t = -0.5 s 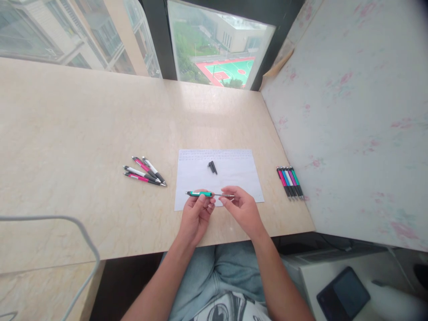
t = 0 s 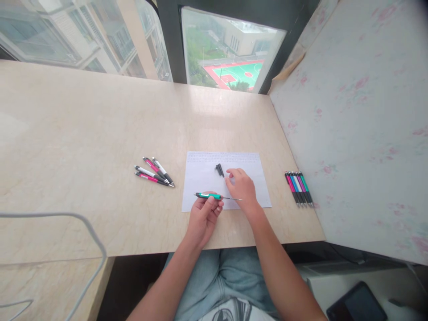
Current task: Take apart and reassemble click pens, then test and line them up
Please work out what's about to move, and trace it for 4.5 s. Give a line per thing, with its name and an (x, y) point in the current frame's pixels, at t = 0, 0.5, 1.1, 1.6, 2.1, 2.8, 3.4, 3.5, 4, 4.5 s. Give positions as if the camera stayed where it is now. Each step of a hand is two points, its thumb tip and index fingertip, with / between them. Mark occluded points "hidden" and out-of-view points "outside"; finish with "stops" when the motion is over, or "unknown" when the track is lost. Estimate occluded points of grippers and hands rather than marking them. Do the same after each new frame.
narrow black pen tube: (221, 169) (226, 168) (258, 203) (254, 202) (251, 201) (235, 199) stops
right hand: (229, 179)/(226, 173) (231, 175)/(230, 176) (268, 206)/(265, 203) (263, 205)/(259, 203) (260, 204)/(256, 202) (242, 203)/(239, 201) (240, 201)/(242, 214) (242, 199)/(240, 208) (241, 201)/(239, 207) (238, 202)/(236, 203)

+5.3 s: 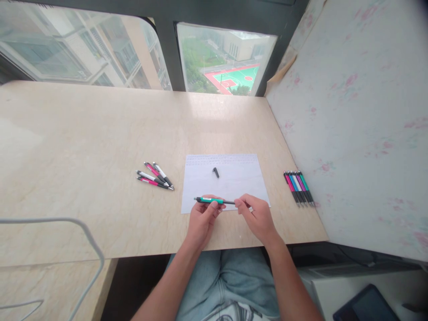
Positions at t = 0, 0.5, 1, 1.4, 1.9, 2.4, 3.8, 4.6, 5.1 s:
black pen grip sleeve: (217, 173) (217, 173) (217, 173) (217, 173) (217, 173) (239, 178) (248, 203) (232, 203) (229, 203)
right hand: (238, 201)/(240, 214) (236, 200)/(239, 214) (233, 201)/(236, 208) (246, 188)/(237, 204) (218, 175)/(220, 172) (241, 182)/(241, 181) (253, 207)/(251, 204) (236, 207)/(233, 205) (235, 206)/(231, 204)

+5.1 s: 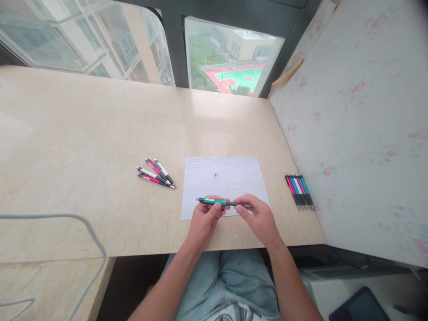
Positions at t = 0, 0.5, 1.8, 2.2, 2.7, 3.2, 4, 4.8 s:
silver pen tip cone: (215, 175) (215, 175) (247, 204) (248, 205) (250, 209) (247, 206) (244, 206) hidden
right hand: (239, 207)/(235, 204) (219, 176)/(215, 174) (244, 205)/(242, 203) (245, 204)/(244, 212) (252, 198)/(246, 194) (247, 202)/(243, 214) (243, 204)/(242, 211) (238, 212)/(233, 212)

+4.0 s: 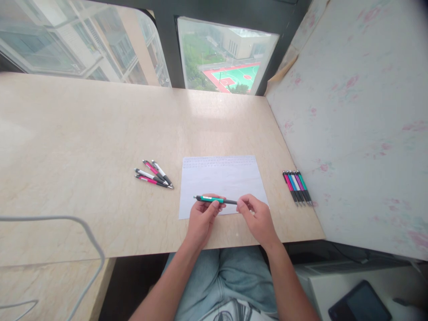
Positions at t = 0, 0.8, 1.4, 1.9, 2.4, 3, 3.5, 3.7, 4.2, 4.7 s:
green click pen: (216, 200) (216, 199) (223, 201) (283, 184) (285, 183) (284, 183) (286, 189) stops
black pen grip sleeve: (230, 202) (227, 209) (235, 211) hidden hidden hidden hidden hidden hidden hidden
left hand: (218, 202)/(217, 198) (217, 201)/(217, 195) (225, 205)/(223, 196) (221, 203)/(220, 194) (221, 203)/(220, 197) (221, 203)/(221, 197) (204, 227)/(211, 237) (202, 242)/(215, 254) (213, 248)/(228, 256) (214, 241)/(231, 242)
right hand: (240, 202)/(239, 209) (234, 210)/(230, 211) (235, 210)/(232, 210) (290, 198)/(289, 197) (291, 196)/(291, 195) (288, 197)/(287, 194) (199, 192)/(196, 190) (178, 186)/(176, 183) (174, 181)/(173, 179) (167, 180)/(168, 177)

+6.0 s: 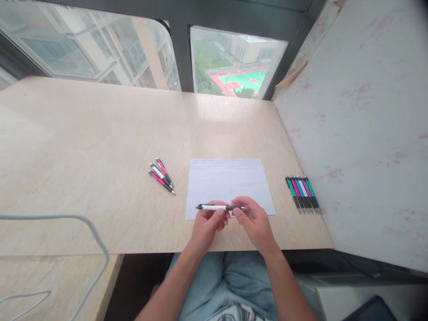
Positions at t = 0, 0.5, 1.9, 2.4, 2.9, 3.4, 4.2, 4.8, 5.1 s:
white click pen: (221, 208) (221, 210) (221, 208) (219, 206) (216, 203) (210, 201) stops
silver pen tip cone: (247, 209) (244, 210) (243, 209) (242, 208) (243, 204) (221, 177) (216, 177) stops
black pen grip sleeve: (232, 208) (235, 209) (234, 209) (233, 206) (230, 204) (222, 201) (223, 202) (245, 201) (240, 188)
left hand: (224, 210)/(227, 208) (225, 212)/(227, 208) (226, 211)/(229, 207) (225, 207)/(227, 206) (221, 204)/(224, 202) (213, 202)/(216, 200) (215, 202)/(219, 201) (213, 201)/(214, 199) (213, 201)/(214, 199)
right hand: (235, 210)/(233, 205) (247, 202)/(245, 222) (244, 207)/(241, 218) (242, 209)/(240, 203) (243, 206)/(242, 204) (223, 178)/(219, 177) (231, 187)/(226, 194) (247, 204)/(245, 202) (244, 193)/(241, 190)

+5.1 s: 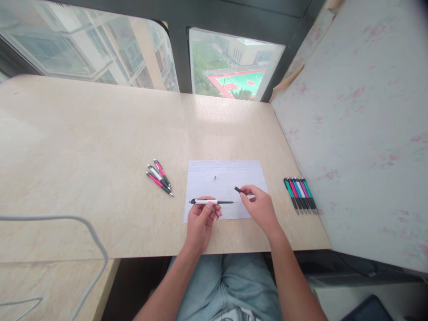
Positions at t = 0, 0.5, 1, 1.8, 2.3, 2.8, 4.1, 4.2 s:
white click pen: (211, 202) (211, 202) (212, 203) (220, 209) (218, 208) (218, 209) (216, 206) (216, 206)
black pen grip sleeve: (239, 190) (221, 176) stops
left hand: (212, 203)/(213, 200) (212, 203)/(214, 202) (213, 204)/(215, 202) (222, 210)/(224, 210) (222, 208)/(222, 209) (222, 209)/(222, 209) (218, 207)/(220, 205) (218, 207)/(220, 205)
right hand: (243, 194)/(240, 192) (222, 180)/(222, 179) (240, 190)/(230, 204) (233, 222)/(229, 233) (233, 216)/(227, 218) (236, 211)/(231, 213) (236, 211)/(236, 201) (238, 207)/(236, 209)

